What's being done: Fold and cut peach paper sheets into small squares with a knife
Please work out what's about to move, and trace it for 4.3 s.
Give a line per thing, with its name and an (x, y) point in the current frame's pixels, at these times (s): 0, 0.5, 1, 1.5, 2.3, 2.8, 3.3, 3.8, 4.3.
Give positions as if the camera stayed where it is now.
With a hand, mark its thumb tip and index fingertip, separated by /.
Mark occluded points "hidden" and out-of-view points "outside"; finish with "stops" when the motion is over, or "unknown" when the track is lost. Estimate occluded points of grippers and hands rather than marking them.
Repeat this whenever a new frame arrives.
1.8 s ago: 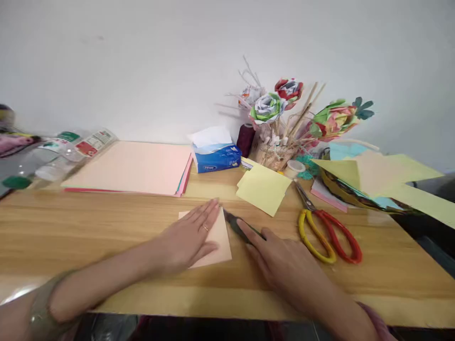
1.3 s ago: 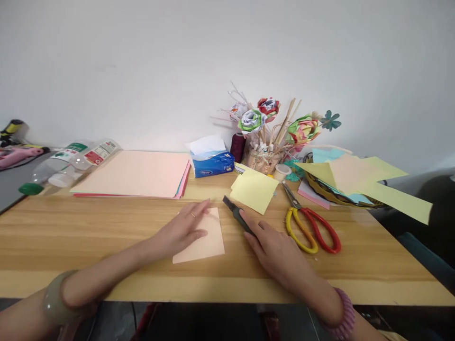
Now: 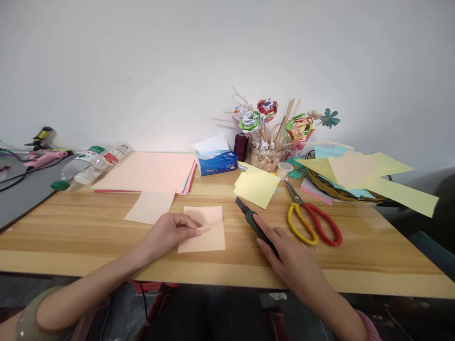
dark green utility knife: (256, 225) (255, 226) (241, 273) (235, 280) (243, 276) (245, 273) (247, 265) (245, 252) (242, 240)
peach paper square: (202, 232) (158, 197) (158, 205) stops
peach paper square: (205, 214) (205, 214) (203, 229) stops
left hand: (201, 232)/(198, 236) (156, 217)/(163, 211) (187, 255)/(201, 230) (185, 258)/(200, 231) (218, 239)/(231, 219) (219, 243)/(231, 219) (219, 243)/(229, 219) (219, 241)/(223, 212) (219, 241)/(225, 210)
right hand: (260, 239)/(254, 216) (261, 240)/(255, 216) (260, 299)/(240, 268) (256, 307)/(235, 274) (265, 300)/(242, 266) (267, 299)/(247, 267) (262, 291)/(244, 256) (261, 274)/(242, 243) (254, 260)/(239, 233)

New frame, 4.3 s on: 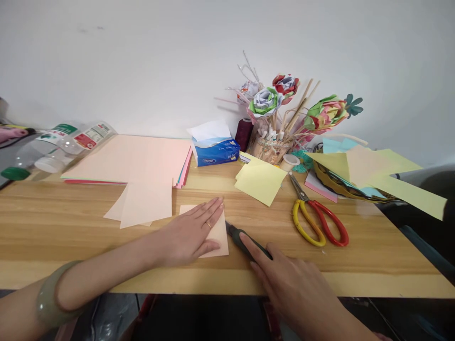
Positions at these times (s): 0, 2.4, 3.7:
dark green utility knife: (247, 244) (260, 204) (260, 204)
peach paper square: (115, 209) (154, 215) (178, 213)
peach paper square: (147, 203) (140, 189) (225, 276)
peach paper square: (205, 230) (186, 199) (157, 186)
peach paper square: hidden (195, 219) (140, 202)
left hand: (219, 243)/(226, 208) (140, 197)/(147, 193) (196, 292)/(211, 269)
right hand: (258, 263)/(242, 234) (187, 191)/(192, 188) (260, 291)/(237, 277)

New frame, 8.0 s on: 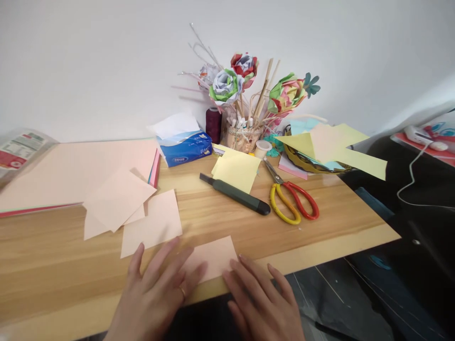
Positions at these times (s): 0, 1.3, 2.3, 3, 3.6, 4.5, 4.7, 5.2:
dark green utility knife: (237, 195) (237, 195) (262, 203) (275, 319) (277, 298) (266, 283) (266, 282) (265, 278)
peach paper square: (210, 260) (197, 264) (202, 261) (211, 241) (217, 219) stops
left hand: (189, 277)/(204, 265) (146, 322)/(182, 293) (166, 316)/(190, 284) (193, 260)/(210, 244) (216, 235)/(217, 223) (217, 231)/(225, 211) (218, 231)/(225, 210) (219, 232)/(228, 214)
right hand: (233, 296)/(224, 275) (250, 290)/(236, 272) (267, 224)/(270, 209) outside/(280, 317) (309, 340)/(278, 291) (294, 308)/(266, 271) (293, 307)/(265, 270) (292, 305)/(265, 267)

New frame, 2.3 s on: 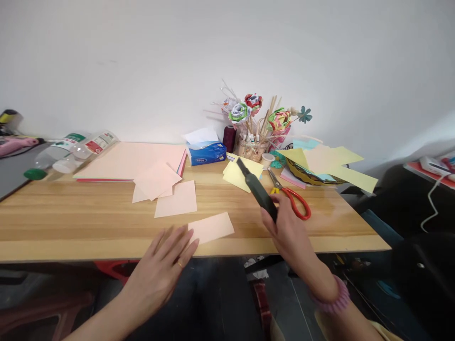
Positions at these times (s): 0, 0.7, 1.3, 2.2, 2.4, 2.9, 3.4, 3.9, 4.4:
dark green utility knife: (260, 193) (260, 271) (263, 259) (257, 250) (256, 249) (257, 246) (257, 245) (256, 244) (255, 238)
peach paper square: (210, 228) (219, 219) (224, 206) stops
left hand: (182, 258)/(201, 241) (203, 229)/(217, 221) (223, 216)/(224, 210) (224, 213)/(232, 201) stops
right hand: (262, 208)/(266, 199) (279, 302)/(262, 264) (282, 284)/(265, 253) (275, 267)/(258, 243) (275, 265)/(257, 242) (274, 265)/(258, 240) (277, 267)/(260, 241) (275, 267)/(258, 239) (270, 260)/(256, 233)

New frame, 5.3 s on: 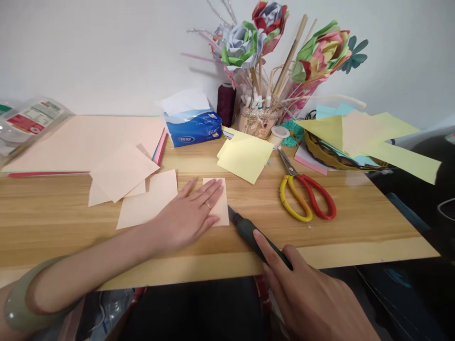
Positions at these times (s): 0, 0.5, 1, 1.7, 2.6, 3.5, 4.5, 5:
dark green utility knife: (257, 240) (254, 224) (252, 208) (274, 218) (292, 222) stops
peach paper square: (149, 199) (149, 199) (149, 199) (149, 199) (169, 257) (168, 238) (175, 239) (176, 240)
peach paper square: (215, 202) (216, 202) (216, 202) (220, 183) stops
left hand: (219, 216)/(224, 189) (219, 215)/(223, 189) (219, 216)/(224, 189) (223, 174)/(219, 159) (150, 280)/(168, 275) (135, 242)/(141, 241) (142, 245)/(148, 236) (136, 244)/(150, 237)
right hand: (277, 266)/(257, 232) (271, 244)/(256, 216) (259, 223)/(249, 200) (288, 242)/(277, 207) (234, 260)/(228, 227) (197, 241)/(201, 223) unknown

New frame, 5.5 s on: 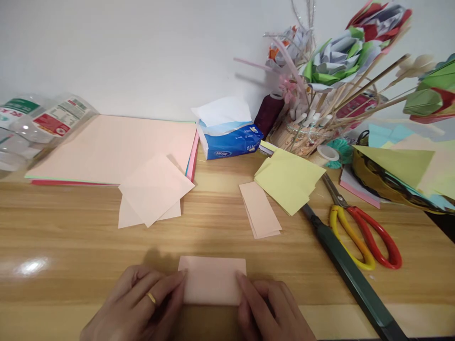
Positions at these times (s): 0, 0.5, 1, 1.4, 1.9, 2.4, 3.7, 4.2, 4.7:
dark green utility knife: (347, 268) (347, 268) (347, 268) (347, 268) (347, 268) (347, 268) (321, 252) (290, 308) (265, 312)
peach paper square: (212, 280) (212, 279) (216, 281) (216, 278) (215, 280) (210, 280) (211, 238) stops
left hand: (177, 285)/(181, 277) (179, 282)/(179, 278) (209, 295)/(219, 279) (208, 296)/(217, 275) (210, 304)/(222, 282) outside/(181, 301) (219, 258)/(224, 222) (195, 279)/(217, 245) (206, 265)/(216, 248)

